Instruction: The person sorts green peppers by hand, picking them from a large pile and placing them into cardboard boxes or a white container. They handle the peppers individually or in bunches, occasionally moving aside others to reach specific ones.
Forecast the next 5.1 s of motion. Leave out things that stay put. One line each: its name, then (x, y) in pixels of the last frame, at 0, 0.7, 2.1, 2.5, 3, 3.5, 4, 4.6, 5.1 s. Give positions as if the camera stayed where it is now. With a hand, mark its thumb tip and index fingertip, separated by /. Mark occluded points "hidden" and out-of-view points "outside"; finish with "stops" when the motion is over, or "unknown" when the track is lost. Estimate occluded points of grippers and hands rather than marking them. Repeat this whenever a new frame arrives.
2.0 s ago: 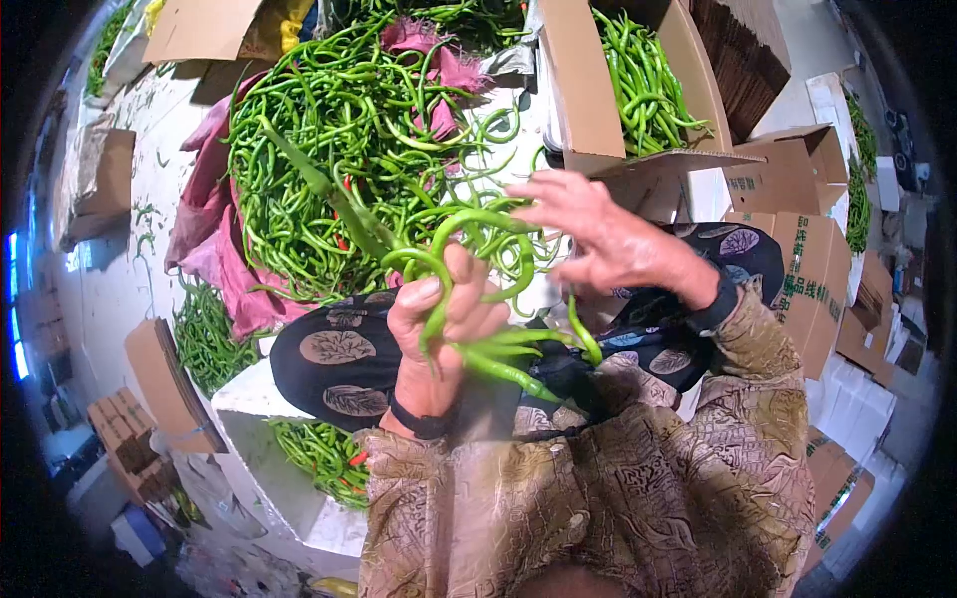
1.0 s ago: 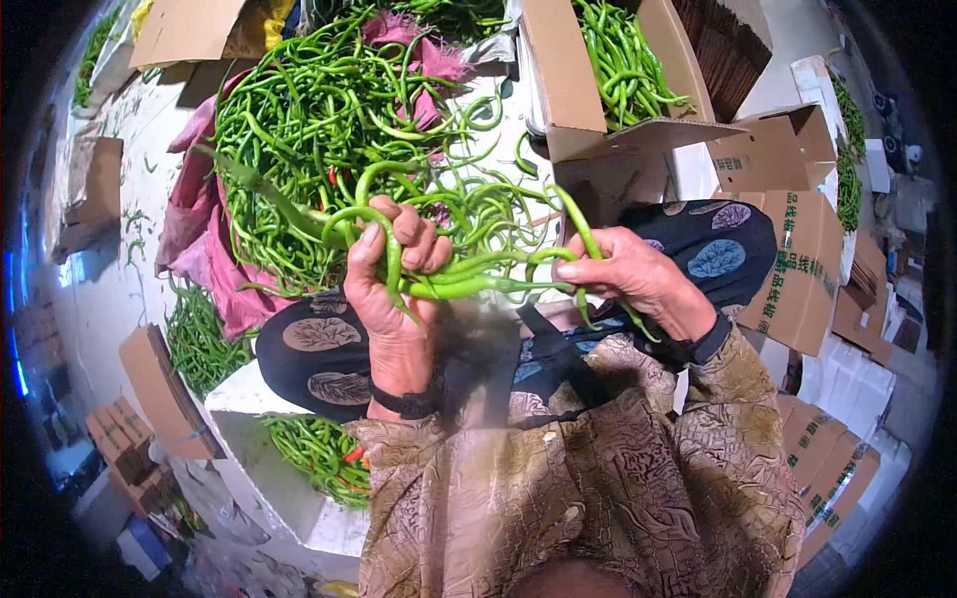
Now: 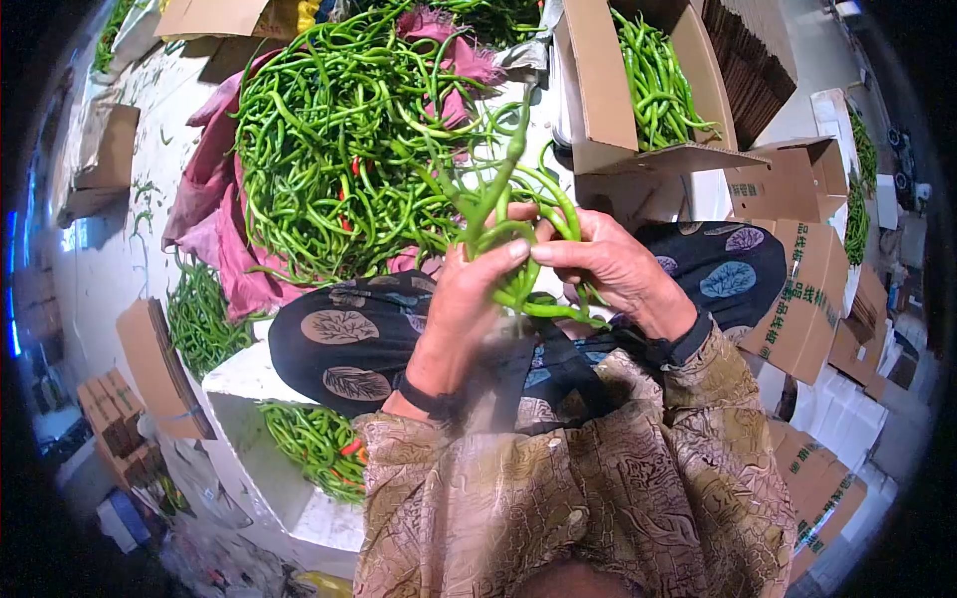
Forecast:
bunch of green peppers: (508, 247) (549, 232) (513, 240) (506, 236) (548, 226) (589, 213) (587, 210) (601, 198) (554, 220)
left hand: (521, 246)/(528, 208) (554, 260)/(555, 235) (482, 217)/(489, 185) (476, 216)/(490, 187) (491, 208)/(449, 170) (420, 285)/(415, 256) (536, 296)/(541, 271) (464, 237)/(478, 222) (520, 193)/(504, 162)
right hand: (538, 258)/(517, 225) (558, 205)/(543, 192) (542, 243)/(535, 203) (511, 237)/(503, 207) (535, 214)/(519, 200) (578, 182)/(557, 182) (594, 200)/(557, 182) (605, 209)/(580, 173) (545, 239)/(545, 192)

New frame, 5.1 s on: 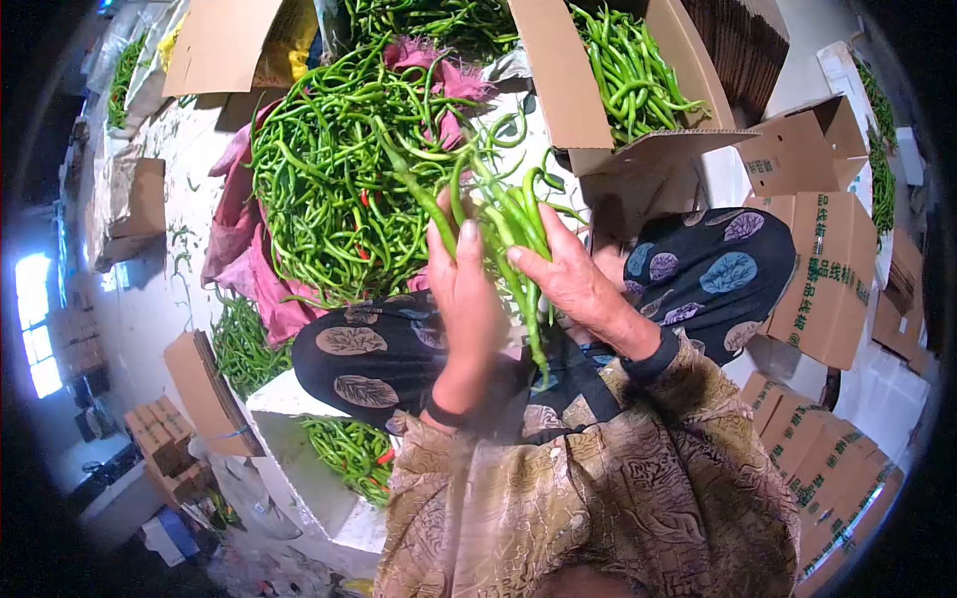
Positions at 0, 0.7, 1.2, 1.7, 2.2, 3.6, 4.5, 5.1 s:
bunch of green peppers: (516, 236) (487, 236) (522, 204) (557, 192) (643, 13) hidden hidden hidden
large bunch of green peppers: hidden hidden hidden hidden hidden (324, 245) (316, 235) (274, 230)
left hand: (466, 219)/(459, 190) (476, 201)/(493, 190) (531, 199)/(531, 169) (579, 208)/(577, 171) outside (299, 273)/(292, 269) (302, 244)/(289, 240) (268, 262)/(259, 255)
right hand: (513, 255)/(513, 208) (577, 281)/(561, 244) (589, 236)/(580, 222) (653, 188)/(636, 181) (681, 178)/(666, 168) (455, 197)/(454, 199) (318, 219)/(343, 193) (277, 242)/(288, 223)

